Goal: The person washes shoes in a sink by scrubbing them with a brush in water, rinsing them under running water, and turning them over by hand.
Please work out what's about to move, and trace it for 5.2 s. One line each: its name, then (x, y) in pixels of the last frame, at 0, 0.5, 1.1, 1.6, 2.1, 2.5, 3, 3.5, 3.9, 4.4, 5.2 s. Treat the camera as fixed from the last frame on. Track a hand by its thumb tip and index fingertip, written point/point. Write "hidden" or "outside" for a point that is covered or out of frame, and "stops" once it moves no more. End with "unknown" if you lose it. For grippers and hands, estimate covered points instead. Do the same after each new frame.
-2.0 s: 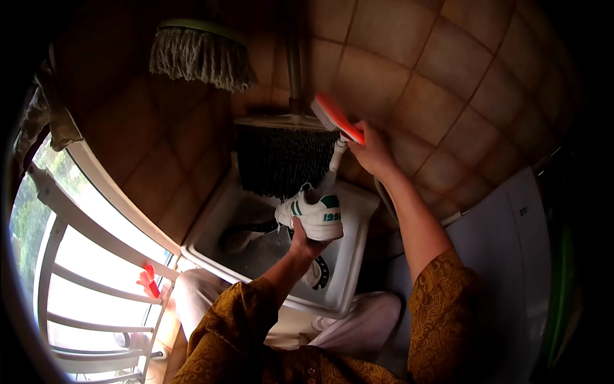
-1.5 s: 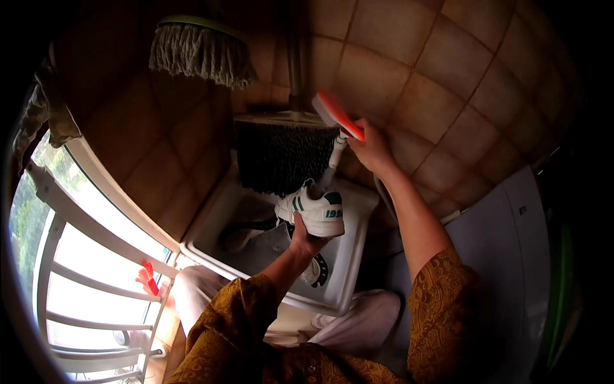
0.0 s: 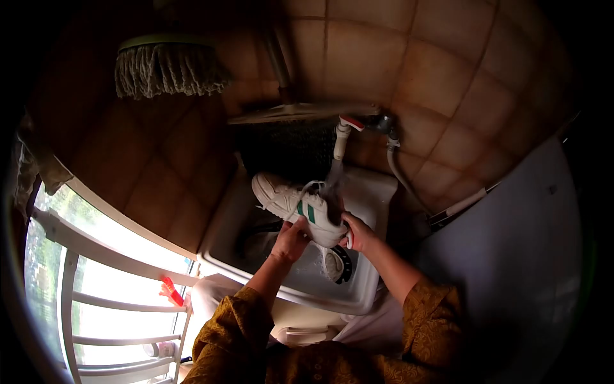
white sneaker with green stripes: (299, 207) (296, 226) (307, 229) (308, 232) (297, 219) (298, 223) (310, 233) (320, 236) (314, 238) (327, 231) (295, 240)
orange and white scrub brush: (348, 236) (332, 223) (345, 222) (339, 238) (323, 226) (305, 223) (345, 238) (348, 236) (349, 229) (357, 230) (340, 209)
left hand: (300, 217)/(302, 208) (316, 232)/(313, 228) (319, 240)/(322, 241) (316, 240)/(308, 233) (296, 242)/(286, 217) (293, 245)/(287, 223) (303, 241)/(300, 227) (307, 218)/(318, 222) (309, 247)/(305, 230) (308, 251)/(309, 234) (292, 227)/(303, 220)
right hand: (336, 212)/(332, 217) (326, 239)/(331, 229) (333, 235)/(337, 242) (325, 258)/(340, 255) (317, 242)/(327, 235) (309, 240)/(318, 220) (340, 246)/(340, 244) (343, 238)/(339, 238) (345, 226)/(337, 229) (353, 226)/(347, 221) (332, 228)/(327, 235)

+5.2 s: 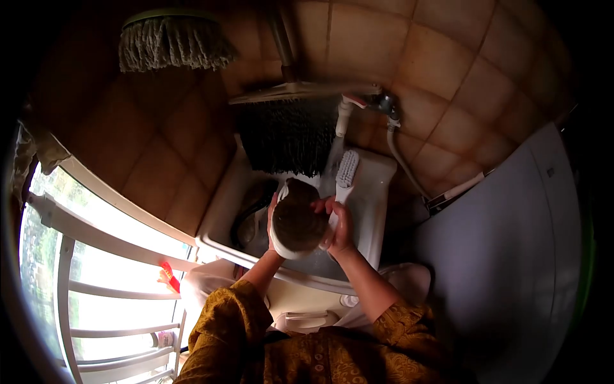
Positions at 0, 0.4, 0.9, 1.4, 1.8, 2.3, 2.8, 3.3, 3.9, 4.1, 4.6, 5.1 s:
white sneaker with green stripes: (297, 218) (297, 226) (285, 202) (294, 217) (312, 224) (324, 220) (298, 226) (293, 211) (321, 236) (305, 220) (313, 230) (321, 197)
orange and white scrub brush: (342, 185) (337, 200) (322, 191) (327, 223) (343, 229) (332, 220) (319, 210) (329, 226) (312, 200) (333, 200) (339, 196) (360, 225)
left hand: (294, 205)/(304, 198) (279, 205)/(288, 197) (270, 232)/(271, 227) (296, 233)/(282, 220) (304, 221)/(309, 217) (318, 224)/(314, 211) (302, 220)/(317, 219) (285, 206)/(297, 200) (315, 223)/(315, 217) (295, 215)/(310, 214) (304, 221)/(319, 220) (306, 197)/(326, 191)
right hand: (335, 205)/(330, 212) (331, 219)/(330, 225) (320, 207)/(319, 205) (318, 239)/(323, 226) (338, 233)/(339, 226) (341, 206)/(338, 196) (328, 223)/(322, 208) (334, 248)/(330, 228) (327, 213)/(317, 196) (334, 204)/(328, 195) (341, 213)/(341, 205) (361, 239)/(370, 220)

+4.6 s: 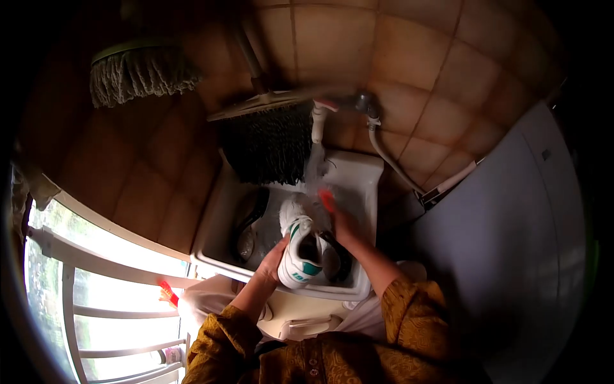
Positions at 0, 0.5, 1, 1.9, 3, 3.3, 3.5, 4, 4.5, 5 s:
white sneaker with green stripes: (301, 239) (308, 205) (309, 208) (247, 204) (279, 206) (299, 191) (298, 221) (298, 227) (252, 251) (288, 256)
orange and white scrub brush: (327, 202) (348, 230) (355, 228) (333, 90) (352, 238) (351, 239) (351, 238) (350, 239) (349, 238) (320, 248)
left hand: (292, 231)/(307, 229) (292, 206)/(313, 198) (294, 203)/(312, 198) (261, 232)/(235, 211) (279, 244)/(259, 217) (292, 236)/(277, 204) (290, 255)/(278, 225) (286, 258)/(275, 233) (243, 251)/(262, 243) (269, 257)/(288, 254)
right hand: (330, 218)/(330, 210) (351, 244)/(358, 223) (356, 245)/(365, 225) (327, 111)/(337, 106) (347, 251)/(347, 247) (345, 255)/(346, 251) (346, 254)/(347, 250) (347, 255)/(348, 250) (344, 251)/(346, 249) (307, 277)/(302, 256)

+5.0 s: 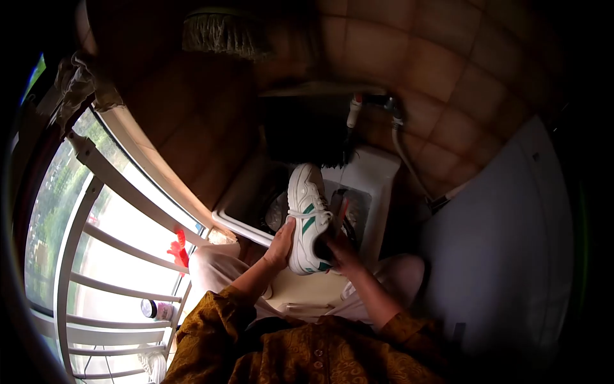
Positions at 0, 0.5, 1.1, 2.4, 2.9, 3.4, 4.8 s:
white sneaker with green stripes: (309, 219) (333, 226) (326, 221) (305, 229) (302, 212) (304, 221) (362, 167)
orange and white scrub brush: (340, 215) (357, 232) (345, 225) (337, 220) (348, 199) (355, 213) (377, 206)
left hand: (292, 217)/(308, 220) (292, 211)/(292, 210) (328, 212)/(329, 209) (302, 224)/(302, 207) (304, 223)/(306, 214) (285, 205)/(289, 193) (280, 231)/(272, 218)
right hand: (324, 237)/(321, 223) (343, 233)/(342, 225) (330, 234)/(333, 230) (318, 238)/(326, 221) (340, 244)/(347, 219) (353, 225)/(354, 216) (378, 178)/(366, 169)

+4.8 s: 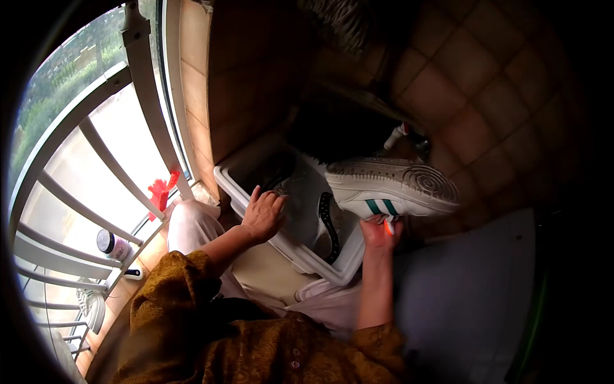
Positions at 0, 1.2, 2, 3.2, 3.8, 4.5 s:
white sneaker with green stripes: (390, 189) (362, 200) (348, 211) (333, 229) (343, 228) (360, 226)
orange and white scrub brush: (389, 227) (350, 228) hidden (356, 244) (345, 252) (359, 253)
left hand: (287, 214)/(284, 199) (273, 242)/(276, 224) (281, 240)/(280, 217) (405, 122)/(404, 116) (283, 212)/(273, 214) (282, 213)/(276, 208)
right hand: (399, 204)/(393, 192) (373, 207)/(362, 193) (368, 219)/(360, 206) (351, 236)/(344, 234) (344, 242)/(359, 228) (352, 255)/(363, 245)

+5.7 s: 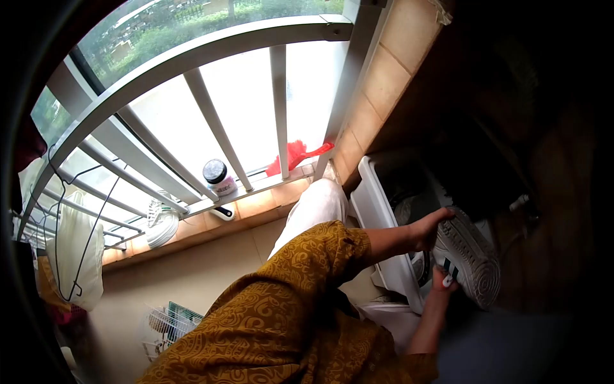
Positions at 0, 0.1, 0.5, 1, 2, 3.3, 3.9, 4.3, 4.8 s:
white sneaker with green stripes: (465, 256) (465, 257) (470, 252) (472, 243) (434, 225) (421, 221) (425, 224) (422, 220) (449, 231)
orange and white scrub brush: (448, 279) (447, 279) (449, 271) (452, 265) (455, 247) hidden hidden hidden (460, 264)
left hand: (453, 211)/(465, 224) (455, 211)/(464, 222) (459, 205)/(467, 215) (456, 203)/(465, 218) (429, 216)/(433, 230) (413, 204)/(428, 221) (408, 205)/(426, 224) (419, 205)/(434, 221) (456, 231)/(462, 242)
right hand: (468, 264)/(463, 247) (467, 264)/(461, 249) (478, 252)/(469, 233) (478, 254)/(471, 235) (464, 238)/(452, 230) (452, 249)/(466, 239) (470, 235)/(474, 226) (474, 237)/(478, 224) (480, 273)/(479, 262)

